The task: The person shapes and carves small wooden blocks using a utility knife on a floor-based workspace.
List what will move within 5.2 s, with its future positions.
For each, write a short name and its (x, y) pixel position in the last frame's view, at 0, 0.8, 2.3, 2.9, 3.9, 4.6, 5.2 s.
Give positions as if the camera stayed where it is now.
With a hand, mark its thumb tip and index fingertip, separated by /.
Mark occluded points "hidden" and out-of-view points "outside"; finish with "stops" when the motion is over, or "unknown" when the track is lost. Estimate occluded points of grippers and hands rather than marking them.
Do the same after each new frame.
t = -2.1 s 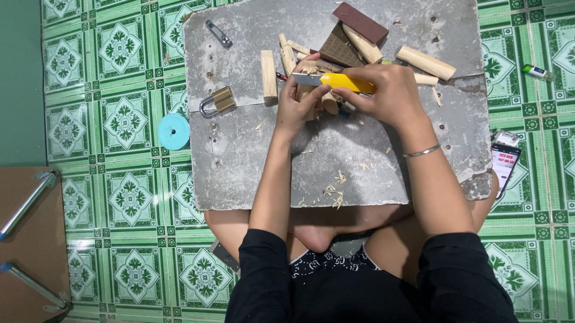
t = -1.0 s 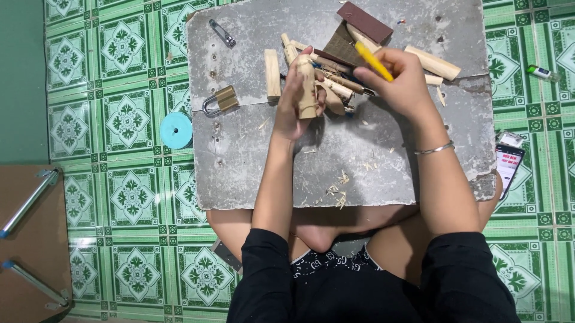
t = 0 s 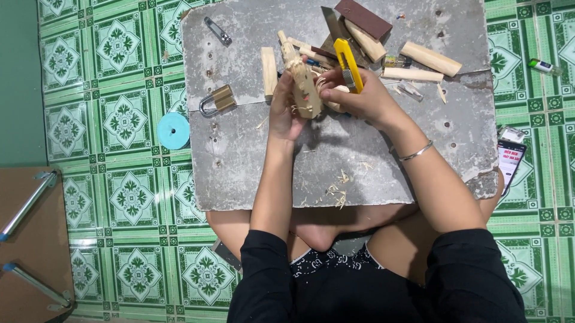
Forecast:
yellow utility knife: (345, 56) (348, 49) (386, 31) (397, 35) (391, 38) stops
carved wooden block with notched top: (304, 89) (308, 83) (352, 70) (365, 67) (365, 74) (373, 82) (372, 79)
left hand: (287, 73)/(303, 58) (292, 69)/(312, 55) (285, 71)/(315, 46) (331, 96)/(330, 72) (338, 109)/(338, 99) (344, 121)/(342, 114) (343, 121)/(340, 105)
right hand: (322, 97)/(324, 80) (358, 56)/(345, 60) (370, 55)/(374, 59) (384, 56)/(383, 65) (386, 60)/(362, 54) (395, 66)/(365, 61) (393, 65)/(364, 61)

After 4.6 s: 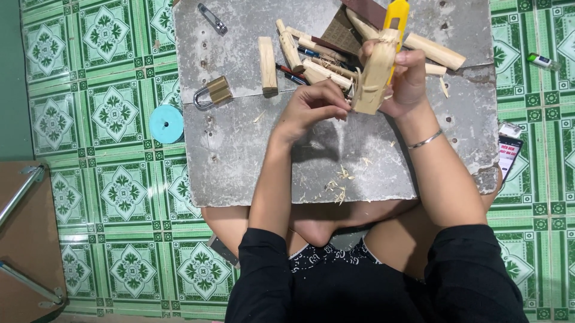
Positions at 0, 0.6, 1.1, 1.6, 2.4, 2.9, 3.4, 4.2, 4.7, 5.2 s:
yellow utility knife: (395, 24) (397, 24) (390, 27) (392, 26) (399, 27) (377, 30) (348, 67) (340, 62) (342, 68) (345, 68)
carved wooden block with notched top: (376, 74) (374, 71) (368, 70) (367, 70) (366, 73) (329, 73) (312, 65) (304, 64) stops
left hand: (345, 115)/(343, 108) (344, 115)/(341, 98) (343, 110)/(341, 101) (341, 106)/(337, 101) (328, 89)/(347, 86) (335, 82)/(329, 48) (332, 75)/(311, 44) (325, 68)/(306, 45) (329, 75)/(304, 44) (331, 74)/(300, 44)
right hand: (398, 58)/(367, 52) (397, 56)/(367, 51) (388, 55)/(360, 51) (388, 54)/(360, 49) (381, 61)/(363, 52) (382, 43)/(368, 36) (347, 75)/(361, 58) (335, 69)/(354, 56) (339, 74)/(356, 61) (341, 74)/(358, 61)

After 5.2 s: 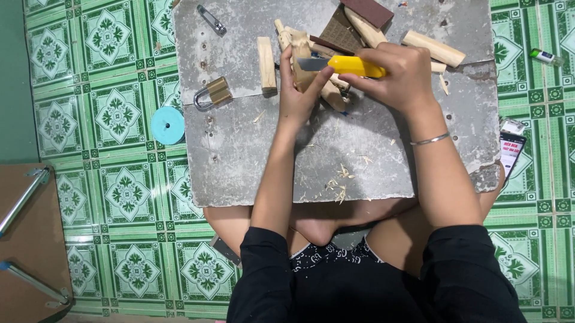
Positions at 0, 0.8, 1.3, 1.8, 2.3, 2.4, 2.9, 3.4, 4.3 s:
yellow utility knife: (344, 66) (363, 45) (488, 12) (470, 12) (374, 29) (372, 29) (357, 50) (370, 21) (335, 77)
carved wooden block with notched top: (303, 63) (333, 91) (448, 16) (445, 12) stops
smooth rounded wooden block: hidden hidden hidden hidden hidden hidden (321, 56) (308, 55) (309, 54)
left hand: (330, 72)/(299, 42) (327, 82)/(353, 79) (316, 74)/(343, 57) (298, 64)/(320, 44) (299, 63)/(321, 42) (303, 64)/(323, 44) (324, 67)/(323, 39) (299, 59)/(307, 37) (333, 78)/(304, 34)
right hand: (341, 72)/(357, 58) (345, 93)/(332, 73) outside outside (371, 46)/(392, 32) (372, 45)/(390, 40) (341, 78)/(346, 54) (369, 36)/(360, 27) (337, 84)/(345, 65)

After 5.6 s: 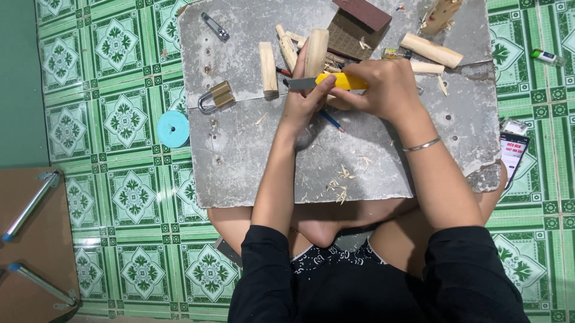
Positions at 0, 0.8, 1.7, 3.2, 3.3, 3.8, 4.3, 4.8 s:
yellow utility knife: (332, 82) (332, 80) (333, 82) (336, 76) (337, 80) (342, 62) stops
smooth rounded wooden block: (315, 60) (315, 60) (314, 64) (312, 66) (313, 66) (314, 72) stops
right hand: (334, 86)/(345, 73) (335, 85)/(347, 70) (338, 87)/(346, 71) (338, 83)/(350, 66) (339, 88)/(351, 70) (340, 70)/(357, 59) (340, 72)/(357, 61) (340, 70)/(359, 56)

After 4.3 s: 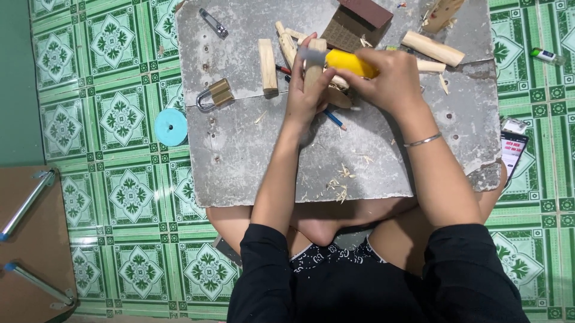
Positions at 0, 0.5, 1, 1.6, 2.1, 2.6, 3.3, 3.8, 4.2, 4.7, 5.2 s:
yellow utility knife: (341, 60) (342, 57) (365, 34) (340, 79) (340, 68) (338, 81) (343, 76) (338, 78) (345, 56) (350, 45) (329, 72)
smooth rounded wooden block: (314, 68) (314, 68) (315, 70) (315, 65) (312, 68) (318, 66) (318, 67) (316, 66) (316, 70) (306, 67) (282, 64)
left hand: (334, 71)/(312, 32) (333, 71)/(311, 34) (318, 68)/(318, 38) (340, 89)/(314, 34) (333, 72)/(315, 32) (342, 90)/(315, 32) (341, 94)/(312, 34) (339, 83)/(314, 32) (338, 79)/(317, 34) (323, 70)/(299, 32) (294, 59)/(262, 36)
right hand: (340, 69)/(357, 58) (340, 67)/(360, 53) (359, 44)/(373, 37) (342, 85)/(353, 67) (339, 74)/(351, 58) (344, 88)/(349, 66) (347, 85)/(355, 66) (343, 85)/(351, 66) (341, 66)/(357, 51) (352, 57)/(359, 39) (333, 81)/(337, 61)

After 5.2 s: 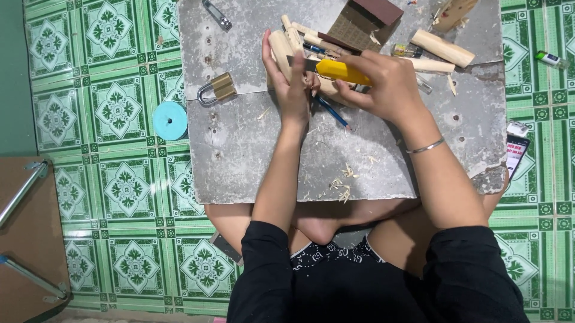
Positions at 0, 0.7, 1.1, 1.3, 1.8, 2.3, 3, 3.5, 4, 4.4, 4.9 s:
yellow utility knife: (334, 70) (332, 71) (333, 69) (340, 53) (332, 51) (328, 54) (319, 56) (324, 62) (332, 57) (326, 62) (326, 81)
smooth rounded wooden block: (287, 60) (289, 64) (314, 67) (311, 67) (314, 67) (315, 67) (308, 63) (311, 63) (305, 59) stops
left hand: (300, 56)/(267, 30) (262, 66)/(272, 28) (289, 63)/(317, 22) (323, 77)/(305, 30) (326, 71)/(312, 32) (329, 73)/(312, 28) (324, 67)/(302, 24) (329, 73)/(306, 25) (292, 58)/(312, 59) (296, 70)/(317, 62) (335, 87)/(300, 24)
right hand: (338, 79)/(343, 59) (340, 80)/(343, 60) (338, 79)/(344, 55) (352, 75)/(344, 54) (348, 74)/(355, 65) (346, 76)/(349, 67) (341, 82)/(329, 61) (344, 86)/(333, 59) (343, 70)/(342, 50) (338, 75)/(340, 54) (338, 85)/(336, 66)

